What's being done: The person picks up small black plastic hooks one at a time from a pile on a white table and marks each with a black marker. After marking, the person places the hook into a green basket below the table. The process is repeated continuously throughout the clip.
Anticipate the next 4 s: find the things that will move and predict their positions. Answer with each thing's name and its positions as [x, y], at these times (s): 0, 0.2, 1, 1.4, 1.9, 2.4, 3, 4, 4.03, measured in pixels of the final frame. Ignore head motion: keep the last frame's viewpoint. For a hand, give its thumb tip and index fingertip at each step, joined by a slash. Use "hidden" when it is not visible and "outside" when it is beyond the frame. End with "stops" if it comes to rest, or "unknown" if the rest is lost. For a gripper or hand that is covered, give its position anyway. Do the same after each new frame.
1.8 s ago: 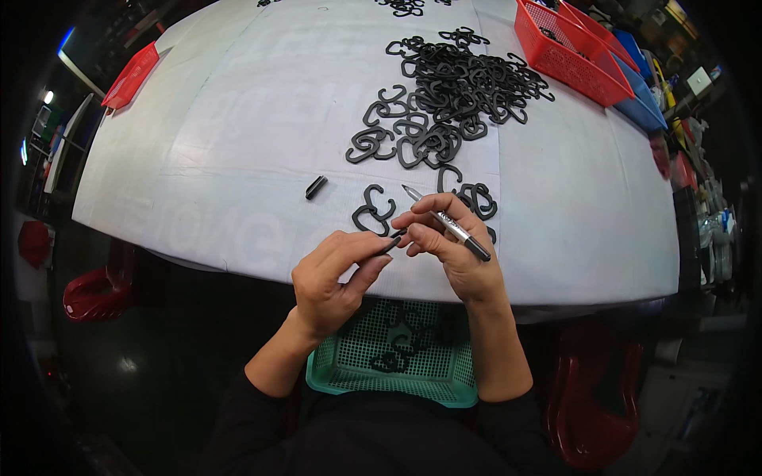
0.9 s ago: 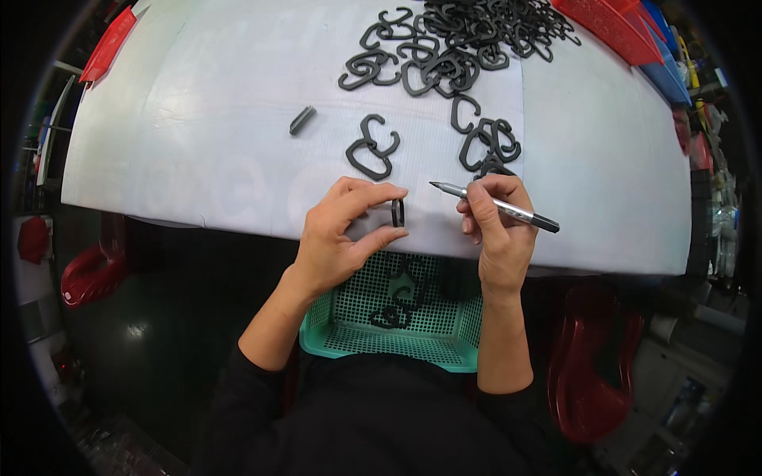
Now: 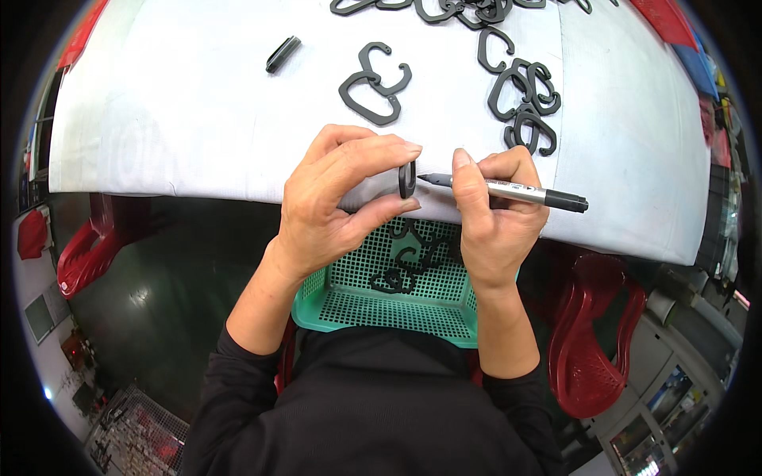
silver and black marker: [505, 190] [503, 190] [549, 200] [512, 198] [501, 198] [522, 200] [539, 176] [501, 200] [501, 199]
black plastic hook: [407, 178] [406, 179] [407, 178] [411, 189] [406, 198] [409, 195] [442, 190] [399, 159] [399, 159]
left hand: [407, 205]/[412, 152] [399, 204]/[409, 151] [386, 190]/[408, 151] [374, 183]/[418, 158] [365, 194]/[415, 165] [381, 194]/[425, 162] [409, 180]/[450, 136] [389, 169]/[380, 160] [388, 169]/[378, 161]
right hand: [454, 155]/[474, 187] [453, 156]/[472, 187] [514, 159]/[528, 187] [464, 166]/[482, 194] [450, 166]/[467, 194] [484, 165]/[493, 180] [465, 161]/[492, 148] [463, 177]/[471, 184] [463, 174]/[471, 182]

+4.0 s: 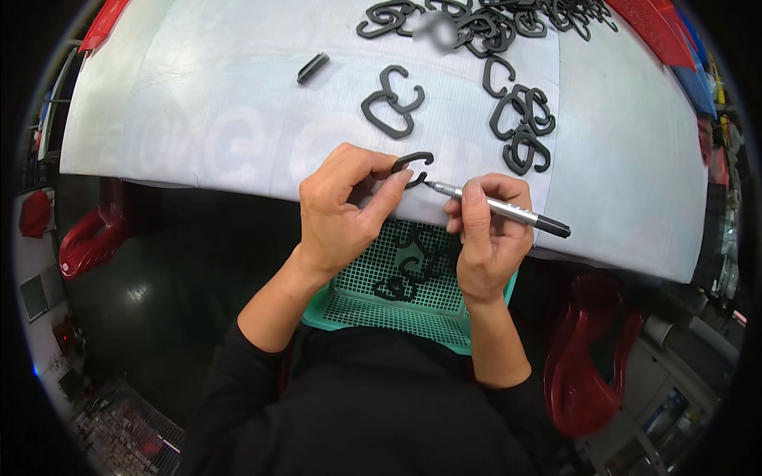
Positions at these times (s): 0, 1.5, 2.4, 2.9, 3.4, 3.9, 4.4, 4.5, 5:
silver and black marker: [500, 207] [519, 214] [491, 198] [512, 198] [416, 139] [466, 161] [484, 160] [501, 154] [513, 179]
black plastic hook: [412, 169] [414, 173] [405, 198] [402, 208] hidden hidden hidden hidden hidden
black plastic hook: [387, 114] [387, 114] [387, 114] [387, 114] [387, 114] [393, 158] [388, 166] [390, 166] [401, 180]
left hand: [402, 177]/[394, 169] [393, 174]/[400, 158] [380, 184]/[405, 163] [379, 195]/[410, 174] [360, 185]/[386, 168] [380, 184]/[383, 124] [394, 200]/[386, 136] [395, 197]/[391, 138] [400, 202]/[409, 164]
right hand: [467, 184]/[474, 192] [497, 181]/[503, 200] [446, 174]/[463, 191] [481, 169]/[491, 178] [391, 146]/[406, 107] [410, 172]/[425, 141] [454, 140]/[440, 121] [485, 133]/[457, 119] [479, 157]/[480, 159]

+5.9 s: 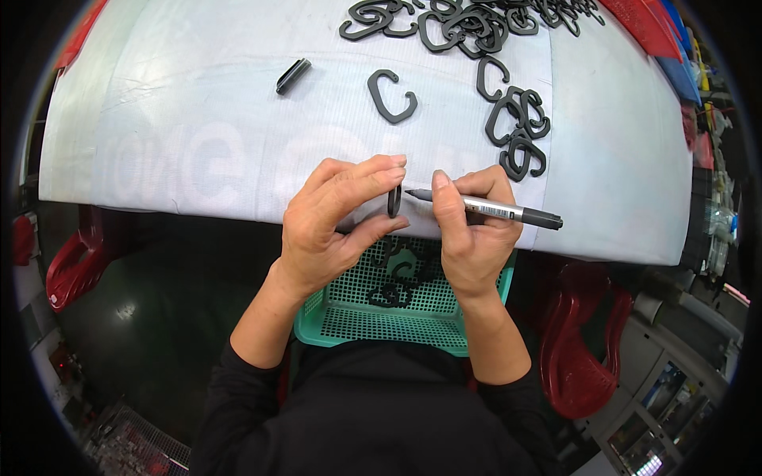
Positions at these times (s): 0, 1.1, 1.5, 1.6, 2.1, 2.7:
silver and black marker: [486, 207] [506, 212] [495, 213] [486, 209] [481, 207] [478, 221]
left hand: [398, 224]/[400, 171] [386, 211]/[399, 170] [367, 198]/[405, 168] [367, 198]/[405, 169] [367, 198]/[405, 170] [389, 201]/[426, 154]
right hand: [436, 176]/[452, 199] [461, 178]/[476, 201] [445, 182]/[462, 204] [432, 183]/[453, 204] [424, 182]/[444, 205] [422, 200]/[438, 177]

